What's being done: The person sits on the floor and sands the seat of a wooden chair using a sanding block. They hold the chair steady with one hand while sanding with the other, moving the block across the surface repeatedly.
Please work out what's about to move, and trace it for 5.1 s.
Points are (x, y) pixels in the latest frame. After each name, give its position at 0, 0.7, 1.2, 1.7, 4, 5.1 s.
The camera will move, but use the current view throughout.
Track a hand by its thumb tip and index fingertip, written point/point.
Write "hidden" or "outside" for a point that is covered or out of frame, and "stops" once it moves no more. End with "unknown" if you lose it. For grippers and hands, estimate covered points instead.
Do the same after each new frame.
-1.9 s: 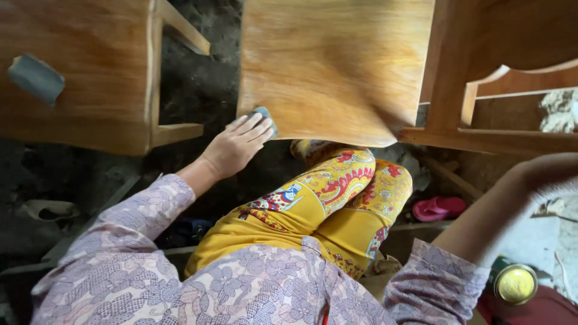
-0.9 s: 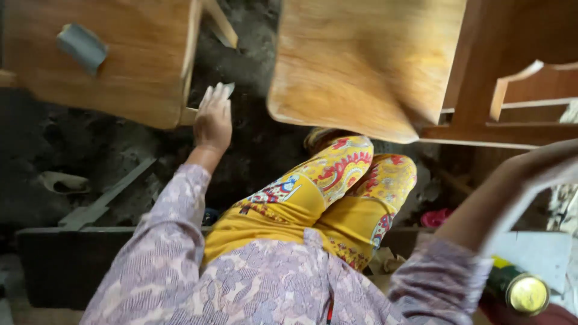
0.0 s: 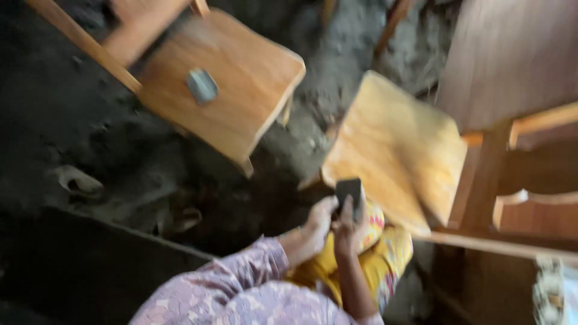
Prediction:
grey sanding pad: (349, 196) (387, 195) (422, 203) (366, 165) (434, 166) (364, 138)
left hand: (337, 202)/(343, 203) (311, 182)/(316, 177) (341, 150)/(333, 142) (343, 143)/(337, 146) (352, 133)/(342, 146) (350, 134)/(339, 148)
right hand: (353, 196)/(355, 192) (379, 201)/(380, 191) (416, 206)/(414, 196) (359, 173)/(360, 160) (441, 180)/(448, 183) (359, 150)/(364, 128)

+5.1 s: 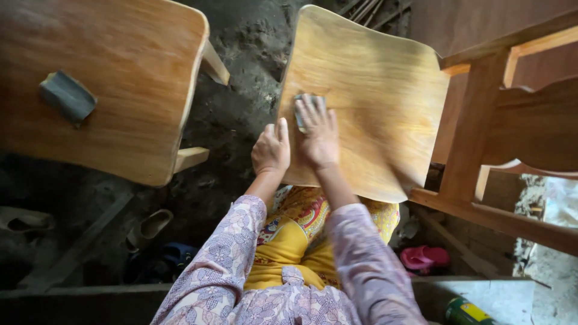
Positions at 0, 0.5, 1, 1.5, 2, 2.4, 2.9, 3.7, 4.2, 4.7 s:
grey sanding pad: (308, 110) (378, 105) (422, 105) (324, 40) (404, 74) (373, 134) (403, 151) (397, 178) (375, 188) (297, 174)
right hand: (305, 126)/(304, 99) (381, 116)/(380, 100) (409, 113)/(417, 96) (315, 56)/(320, 32) (398, 84)/(392, 67) (360, 141)/(364, 127) (394, 158)/(398, 148) (373, 181)/(382, 168) (365, 199)/(362, 185) (288, 192)/(285, 172)

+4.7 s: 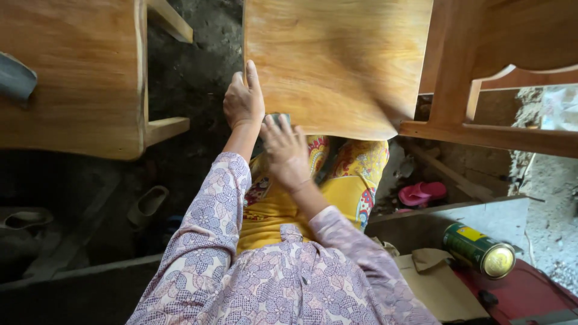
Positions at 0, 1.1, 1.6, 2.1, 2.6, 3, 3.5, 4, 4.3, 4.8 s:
grey sanding pad: (277, 125) (386, 91) (314, 57) (338, 49) (393, 43) (329, 30) (398, 9) outside outside (405, 74)
right hand: (271, 145)/(264, 124) (370, 100)/(372, 85) (314, 82)/(307, 60) (332, 65)/(330, 49) (373, 54)/(369, 31) (353, 51)/(359, 35) (391, 16)/(403, 1) outside outside (390, 75)/(397, 62)

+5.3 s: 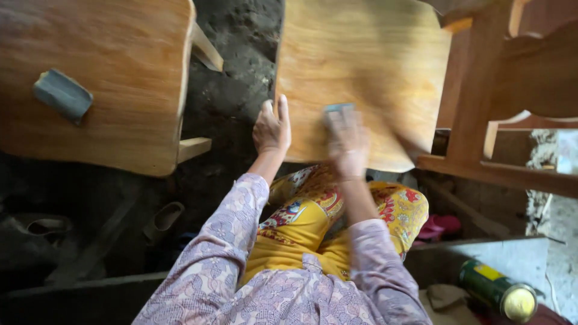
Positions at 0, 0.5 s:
grey sanding pad: (340, 116) (309, 159)
right hand: (337, 130)/(329, 113) (307, 168)/(300, 156)

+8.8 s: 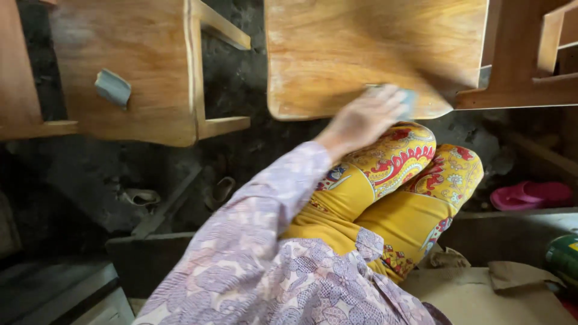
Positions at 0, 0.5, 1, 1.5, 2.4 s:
grey sanding pad: (400, 102) (214, 119) (387, 107) (282, 127) (335, 120)
left hand: (396, 120)/(405, 107) (224, 130)/(219, 117) (379, 122)/(388, 109) (280, 138)/(287, 124) (327, 133)/(341, 123)
right hand: outside outside/(439, 324) outside/(535, 304) outside outside

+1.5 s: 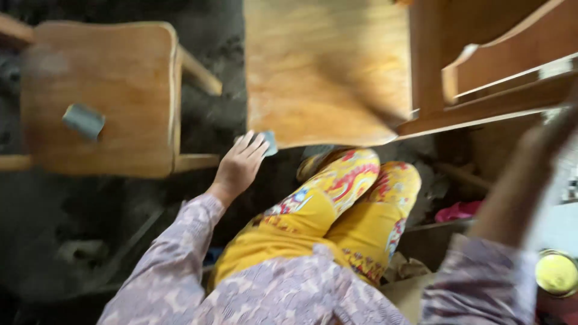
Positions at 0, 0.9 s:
grey sanding pad: (266, 144) (310, 137)
left hand: (263, 154)/(269, 141) (304, 149)/(315, 139)
right hand: outside/(573, 81) outside

